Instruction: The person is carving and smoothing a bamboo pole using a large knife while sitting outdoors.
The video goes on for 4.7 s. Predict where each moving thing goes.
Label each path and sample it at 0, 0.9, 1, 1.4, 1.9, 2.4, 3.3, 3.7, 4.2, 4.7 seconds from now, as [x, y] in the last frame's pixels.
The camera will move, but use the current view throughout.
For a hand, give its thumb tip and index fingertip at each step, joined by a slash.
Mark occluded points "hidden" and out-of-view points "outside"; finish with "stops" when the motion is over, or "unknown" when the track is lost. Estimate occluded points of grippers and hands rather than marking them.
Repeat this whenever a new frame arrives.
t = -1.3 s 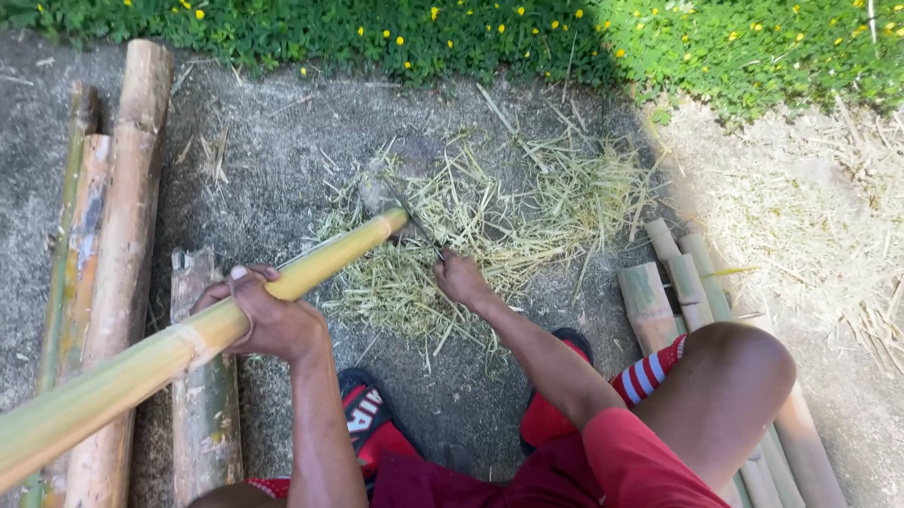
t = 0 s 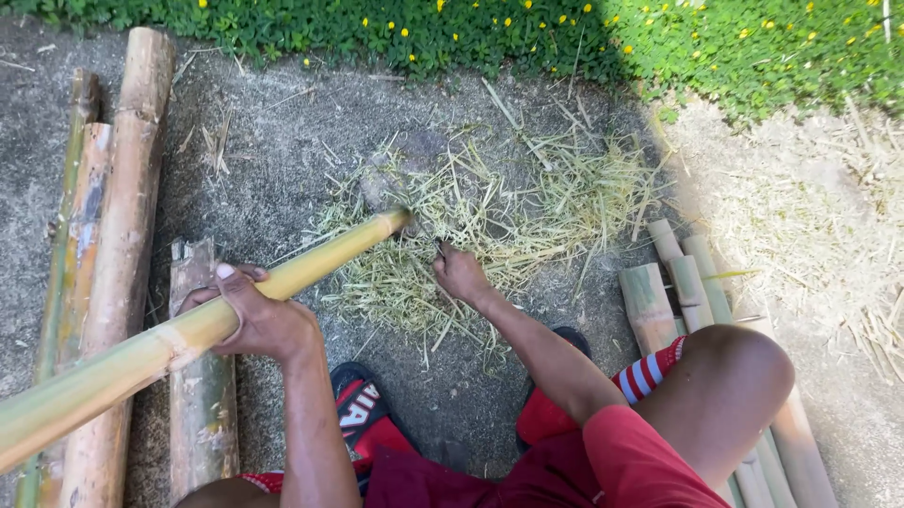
long shaved yellow-green bamboo pole: [202, 329] [208, 332] [209, 346] [210, 353] [231, 361] [233, 365] [252, 362] [263, 365] [286, 363] [302, 363]
left hand: [222, 267]/[213, 296] [237, 270]/[221, 294] [242, 279]/[228, 309] [250, 292]/[231, 306] [280, 295]/[260, 304] [284, 300]/[269, 309] [320, 301]/[303, 306] [323, 313]/[312, 314] [347, 303]/[331, 308] [357, 307]/[343, 309]
right hand: [444, 254]/[440, 247] [441, 261]/[437, 265] [449, 254]/[446, 257] [445, 261]/[440, 256] [447, 261]/[442, 264] [449, 264]/[447, 271] [450, 267]/[444, 263] [450, 261]/[446, 262] [456, 266]/[453, 266] [455, 262]/[454, 261]

